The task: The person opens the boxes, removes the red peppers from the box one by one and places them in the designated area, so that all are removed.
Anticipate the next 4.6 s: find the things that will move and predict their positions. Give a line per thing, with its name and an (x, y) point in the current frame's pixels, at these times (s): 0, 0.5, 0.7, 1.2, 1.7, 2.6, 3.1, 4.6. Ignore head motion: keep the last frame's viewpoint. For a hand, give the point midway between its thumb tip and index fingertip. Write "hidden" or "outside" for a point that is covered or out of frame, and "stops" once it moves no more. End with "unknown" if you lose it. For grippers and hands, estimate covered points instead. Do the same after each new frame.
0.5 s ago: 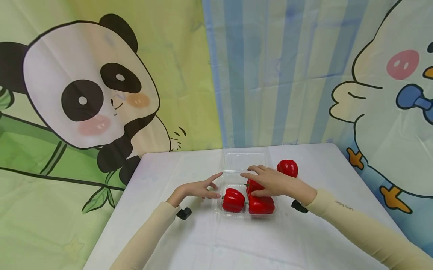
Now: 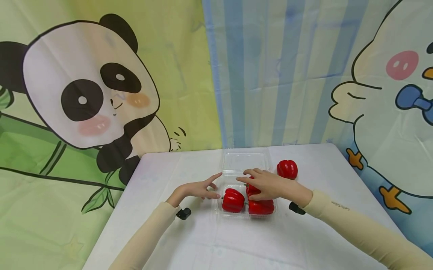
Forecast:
right hand: (243, 191) (238, 196) (235, 198) (232, 203) stops

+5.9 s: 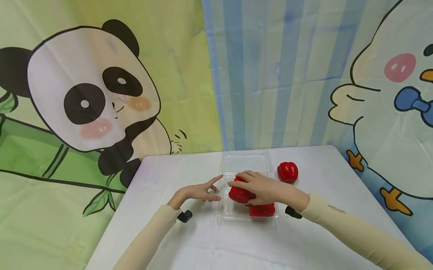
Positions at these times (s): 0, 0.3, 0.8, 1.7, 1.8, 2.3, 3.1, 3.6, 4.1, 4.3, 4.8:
red bell pepper: (241, 191) (244, 189) (250, 185) (266, 178) (268, 178) (280, 174) (295, 167) (303, 164) (308, 164) (308, 166) (308, 168)
right hand: (238, 196) (240, 193) (247, 190) (263, 184) (265, 183) (278, 178) (292, 171) (300, 166) (306, 166) (306, 167) (304, 170)

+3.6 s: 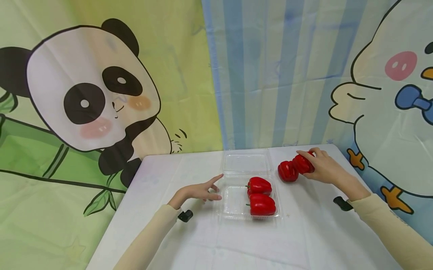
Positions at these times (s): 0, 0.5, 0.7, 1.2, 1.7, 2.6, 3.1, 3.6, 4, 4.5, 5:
right hand: (301, 165) (306, 165) (306, 166) (305, 169) (304, 171) (305, 170) (305, 170) (304, 168) (301, 165) (291, 164) (273, 171)

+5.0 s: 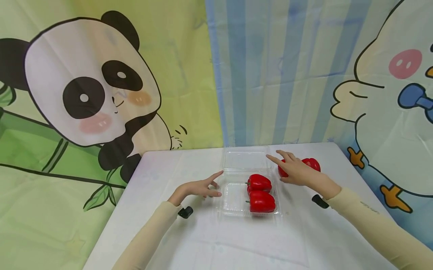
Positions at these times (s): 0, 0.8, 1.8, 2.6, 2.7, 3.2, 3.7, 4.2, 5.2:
right hand: (274, 169) (260, 187) (256, 190) (256, 189) (256, 188) (256, 187) (257, 186) (258, 184) (263, 182)

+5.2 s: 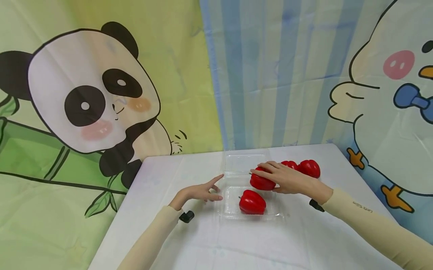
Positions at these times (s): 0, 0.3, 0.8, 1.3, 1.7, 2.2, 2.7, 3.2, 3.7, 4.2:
red bell pepper: (262, 179) (265, 179) (268, 178) (273, 178) (278, 179) (285, 180) (291, 183) (293, 185) (295, 189) (295, 190)
right hand: (263, 184) (265, 184) (268, 183) (274, 184) (279, 185) (286, 187) (292, 188) (294, 189) (294, 193) (295, 194)

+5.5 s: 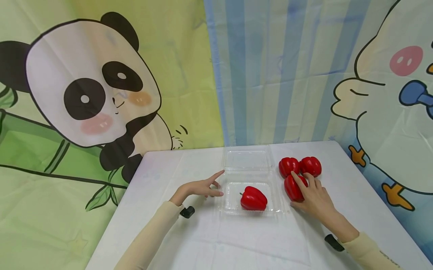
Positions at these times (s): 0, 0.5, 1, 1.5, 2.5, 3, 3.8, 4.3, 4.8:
right hand: (293, 191) (293, 190) (289, 190) (283, 187) (261, 195) (256, 202) (253, 204) (254, 201) (257, 198)

